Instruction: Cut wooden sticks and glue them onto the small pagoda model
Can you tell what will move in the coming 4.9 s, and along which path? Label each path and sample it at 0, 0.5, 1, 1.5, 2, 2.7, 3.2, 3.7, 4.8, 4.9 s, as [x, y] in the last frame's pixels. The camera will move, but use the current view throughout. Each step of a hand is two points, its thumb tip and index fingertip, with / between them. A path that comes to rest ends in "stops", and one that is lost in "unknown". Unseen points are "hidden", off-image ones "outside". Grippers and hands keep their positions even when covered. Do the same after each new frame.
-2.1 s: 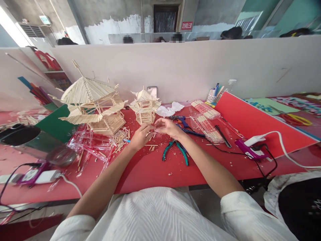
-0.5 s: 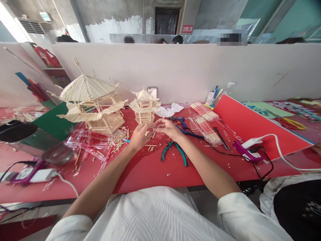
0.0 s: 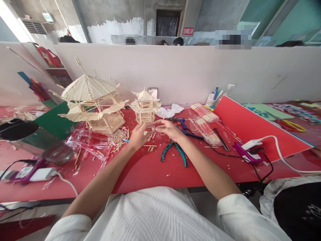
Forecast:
left hand: [154, 131]/[153, 125] [154, 132]/[154, 125] [154, 131]/[156, 126] [150, 134]/[154, 133] [152, 135]/[155, 135] [156, 133]/[156, 131] stops
right hand: [155, 130]/[153, 125] [154, 130]/[153, 125] [154, 130]/[155, 125] [161, 130]/[160, 130] [161, 130]/[159, 130] [156, 128]/[156, 125] [155, 130]/[155, 127] stops

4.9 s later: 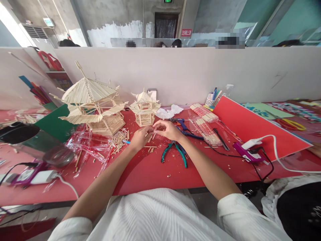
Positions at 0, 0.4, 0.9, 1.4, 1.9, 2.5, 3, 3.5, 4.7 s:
left hand: [154, 132]/[154, 131] [154, 132]/[155, 132] [153, 132]/[155, 133] [154, 132]/[154, 133] [154, 133]/[153, 132] [151, 133]/[151, 133] [150, 134]/[151, 133] [148, 134]/[150, 135] [138, 132]/[140, 133]
right hand: [154, 132]/[153, 128] [155, 132]/[153, 128] [155, 134]/[153, 130] [155, 134]/[153, 129] [155, 134]/[154, 130] [170, 130]/[175, 126] [173, 128]/[174, 124] [165, 107]/[159, 99] [167, 122]/[165, 122]

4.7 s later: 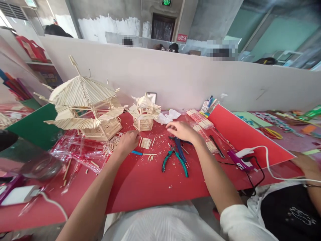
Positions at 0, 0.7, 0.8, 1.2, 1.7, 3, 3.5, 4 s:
left hand: [136, 137]/[138, 138] [151, 143]/[151, 143] [151, 143]/[151, 143] [138, 140]/[137, 139] [137, 141]/[136, 142] [145, 132]/[140, 129] [143, 128]/[138, 125] [141, 128]/[136, 125]
right hand: [168, 129]/[165, 128] [154, 142]/[154, 143] [155, 142]/[155, 143] [156, 147]/[156, 148] [158, 148]/[157, 150] [157, 133]/[155, 133] [150, 127]/[150, 128] [150, 127]/[149, 128]

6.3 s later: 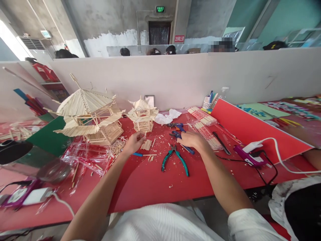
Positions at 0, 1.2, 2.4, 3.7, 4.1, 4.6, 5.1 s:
blue-handled cutters: [182, 139] [156, 134] [154, 135] stops
thin wooden stick: [145, 135] [147, 134] [145, 133] [140, 129] stops
left hand: [147, 138]/[145, 138] [149, 136]/[148, 135] [148, 137]/[146, 136] [143, 129]/[140, 129] stops
right hand: [176, 138]/[180, 137] [159, 136]/[156, 136] [156, 136]/[159, 139] stops

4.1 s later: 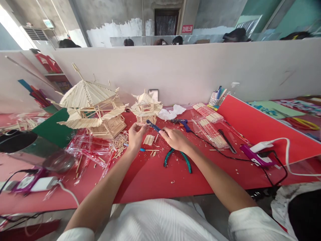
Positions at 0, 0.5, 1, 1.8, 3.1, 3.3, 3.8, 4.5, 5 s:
blue-handled cutters: [157, 129] [157, 129] [157, 129] [179, 131] [184, 143] stops
thin wooden stick: [143, 125] [143, 125] [142, 125] [147, 129] [168, 134] [168, 135] [163, 139] [162, 144] [162, 144]
left hand: [147, 124]/[144, 125] [147, 124]/[144, 125] [146, 124]/[143, 125] [148, 129]/[148, 128] [157, 145]/[158, 147] [156, 142]/[157, 144] [144, 130]/[144, 130] [144, 136]/[148, 136] [143, 137]/[145, 137]
right hand: [160, 131]/[163, 136] [160, 131]/[163, 136] [161, 130]/[164, 136] [177, 133]/[183, 129] [172, 131]/[171, 134] [173, 132]/[172, 134] [168, 137]/[168, 138] [169, 132]/[166, 132] [164, 134]/[163, 134]

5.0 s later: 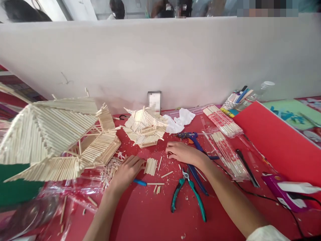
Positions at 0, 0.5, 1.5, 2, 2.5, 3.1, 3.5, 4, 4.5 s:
short wooden stick: hidden hidden [169, 153] [154, 155] [142, 150] stops
left hand: [142, 166]/[146, 164] [141, 165]/[146, 159] [169, 155]/[169, 153] [158, 156]/[156, 157] [145, 148]/[143, 147] stops
right hand: [169, 156]/[168, 157] [168, 158]/[168, 157] [172, 153]/[170, 152] [159, 158]/[156, 156] [177, 144]/[173, 145] [181, 143]/[179, 145] [183, 153]/[182, 147] [187, 152]/[186, 146] [186, 152]/[186, 145]

